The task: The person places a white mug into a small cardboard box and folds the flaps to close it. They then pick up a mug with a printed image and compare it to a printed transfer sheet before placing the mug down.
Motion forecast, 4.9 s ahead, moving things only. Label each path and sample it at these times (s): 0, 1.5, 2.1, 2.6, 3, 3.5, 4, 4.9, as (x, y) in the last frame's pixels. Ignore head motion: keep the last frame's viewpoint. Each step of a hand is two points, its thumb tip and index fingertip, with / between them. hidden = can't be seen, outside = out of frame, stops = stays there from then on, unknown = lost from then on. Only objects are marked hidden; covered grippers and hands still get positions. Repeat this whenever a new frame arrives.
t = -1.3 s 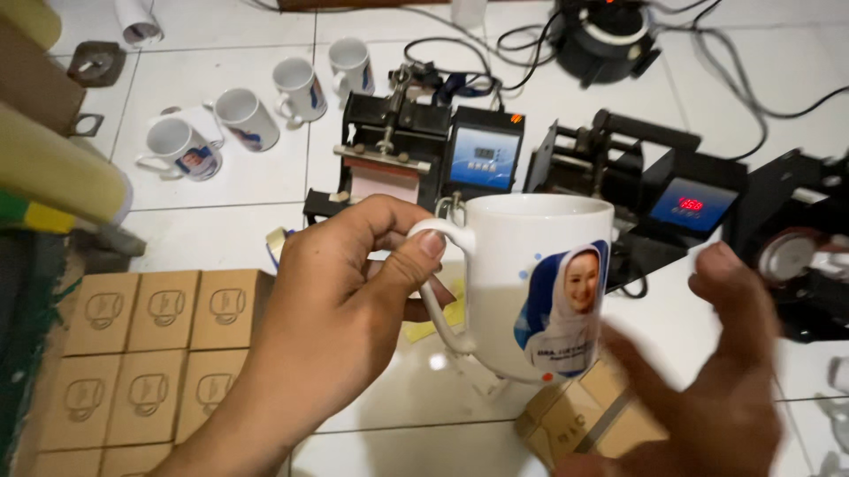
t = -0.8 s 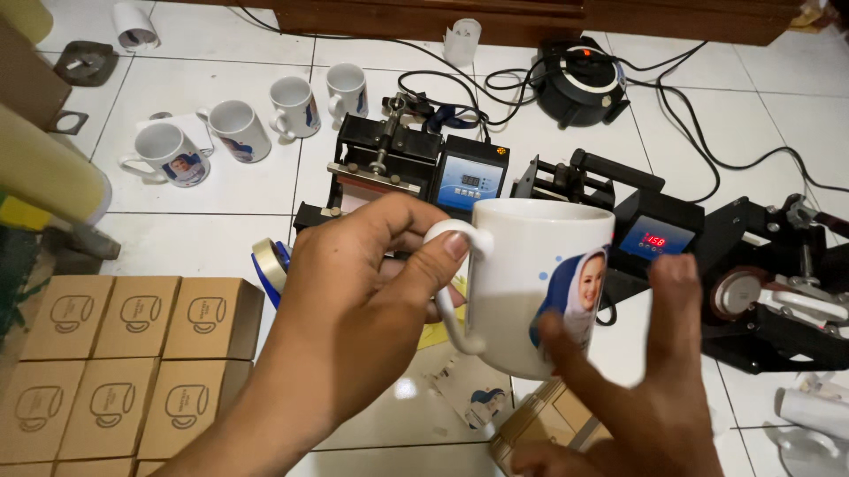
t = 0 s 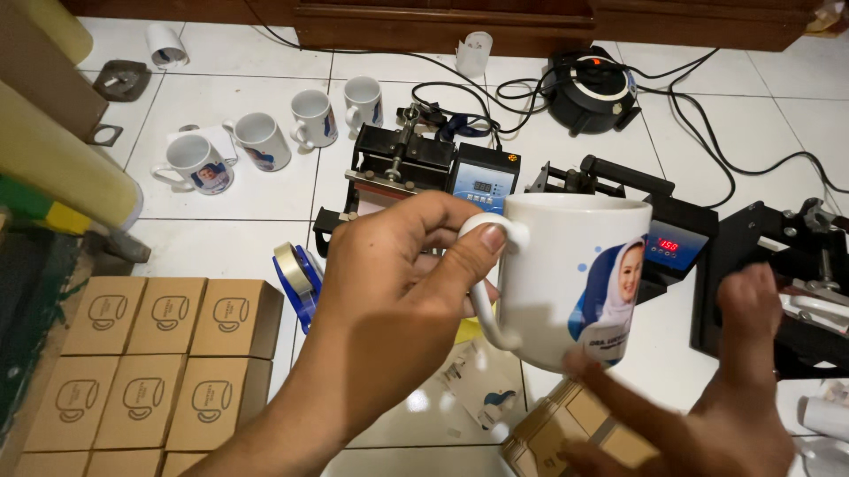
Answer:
white mug with printed portrait: (573, 281) (443, 302) (404, 393) (419, 406) (411, 417) stops
printed transfer sheet: (480, 387) (480, 387) (496, 373) (615, 283) (648, 299) (544, 377) (410, 305) (421, 309)
left hand: (496, 241)/(506, 253) (372, 310)/(379, 300) (363, 429)/(364, 420) (380, 459)/(374, 455) (379, 472)/(365, 447) (453, 339)/(474, 309) (337, 319)/(349, 282) (300, 320)/(353, 279)
right hand: (647, 420)/(666, 355) (513, 369)/(534, 334) (508, 383)/(509, 361) (595, 323)/(606, 295) (614, 348)/(625, 294) (576, 373)/(596, 337) (534, 337)/(532, 303) (529, 327)/(538, 294)

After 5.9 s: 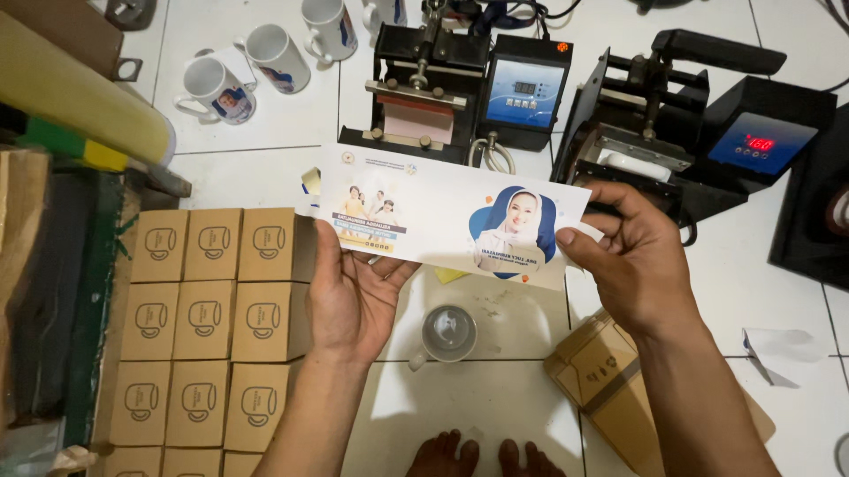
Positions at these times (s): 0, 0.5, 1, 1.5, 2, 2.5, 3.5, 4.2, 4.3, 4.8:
white mug with printed portrait: (448, 333) (448, 333) (448, 333) (448, 333) (448, 333) (448, 333) (450, 311) (443, 271) (446, 269) (479, 273)
printed transfer sheet: (448, 216) (461, 218) (517, 265) (506, 268) (510, 273) (535, 267) hidden hidden hidden hidden
left hand: (320, 232)/(367, 202) (365, 235)/(395, 241) (427, 304)/(420, 284) (416, 319)/(411, 308) (423, 373)/(412, 357) (420, 382)/(413, 366) (414, 348)/(417, 345) (406, 310)/(409, 305) (408, 303)/(415, 298) (427, 282)/(434, 303)
right hand: (565, 242)/(578, 204) (551, 248)/(563, 210) (572, 282)/(584, 263) (616, 295)/(620, 278) (531, 297)/(558, 257) (589, 298)/(594, 270) outside/(511, 461) outside/(512, 458) (531, 473)/(537, 450) (526, 332)/(543, 261)

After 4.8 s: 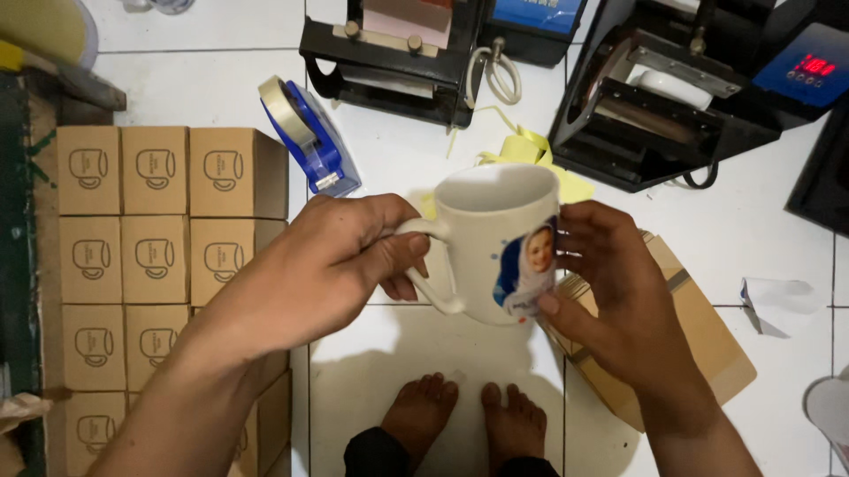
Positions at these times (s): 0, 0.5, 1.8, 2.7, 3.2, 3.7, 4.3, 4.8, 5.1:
white mug with printed portrait: (496, 244) (543, 250) (547, 252) (505, 219) (501, 232) (498, 224) (502, 233) (498, 235) (493, 243)
left hand: (423, 247)/(431, 271) (462, 242)/(444, 288) (453, 250)/(451, 289) (384, 237)/(411, 260) (372, 253)/(407, 266) (378, 255)/(408, 275) (431, 273)/(435, 273) (441, 276)/(442, 270) (436, 280)/(437, 277)
right hand: (539, 305)/(567, 219) (569, 313)/(649, 190) (738, 301)/(702, 324) (575, 349)/(601, 329) (544, 386)/(559, 360) (525, 400)/(525, 374) (499, 358)/(515, 334) (528, 371)/(533, 378) (624, 454)/(635, 476)

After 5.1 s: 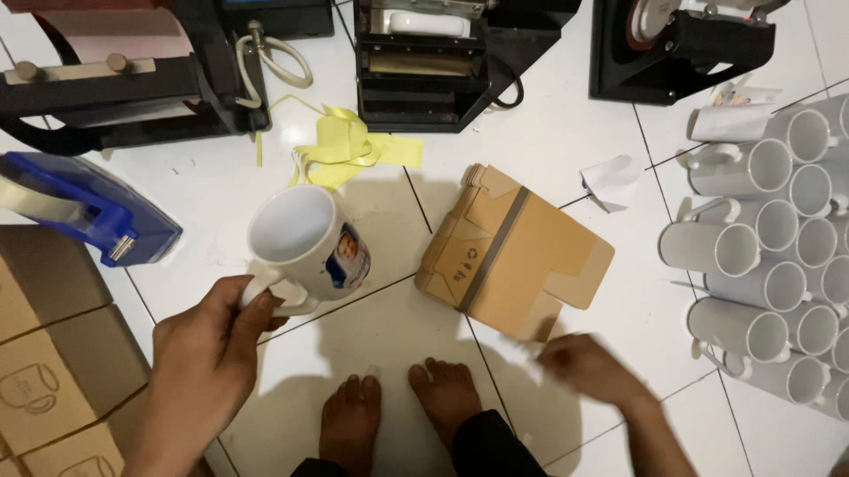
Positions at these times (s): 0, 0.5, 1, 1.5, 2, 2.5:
white mug with printed portrait: (309, 244) (302, 250) (297, 253) (312, 276) (309, 294) (279, 285)
left hand: (263, 307)/(270, 302) (260, 313)/(265, 309) (261, 313)/(270, 302) (247, 332)/(269, 343) (234, 349)/(261, 363) (218, 331)/(241, 355)
right hand: (534, 368)/(551, 382) (424, 400)/(421, 378) (421, 397)/(420, 381) (384, 316)/(393, 229) (357, 405)/(363, 336) (343, 381)/(335, 311)

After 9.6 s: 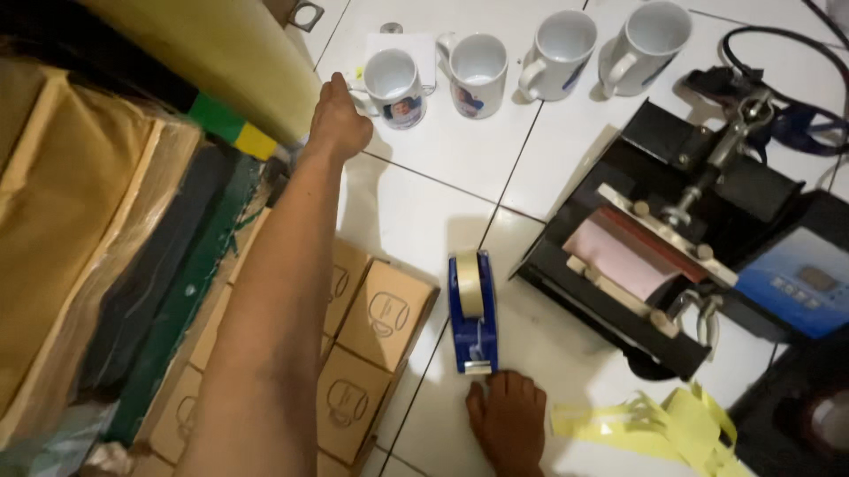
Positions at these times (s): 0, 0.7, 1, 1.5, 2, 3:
white mug with printed portrait: (394, 89) (402, 98) (385, 89) outside outside hidden
left hand: (366, 120)/(338, 67) (384, 117)/(369, 134) (348, 130)/(329, 141) outside outside outside
right hand: (478, 394)/(494, 391) (480, 393)/(496, 393) (482, 397)/(493, 386) outside outside outside

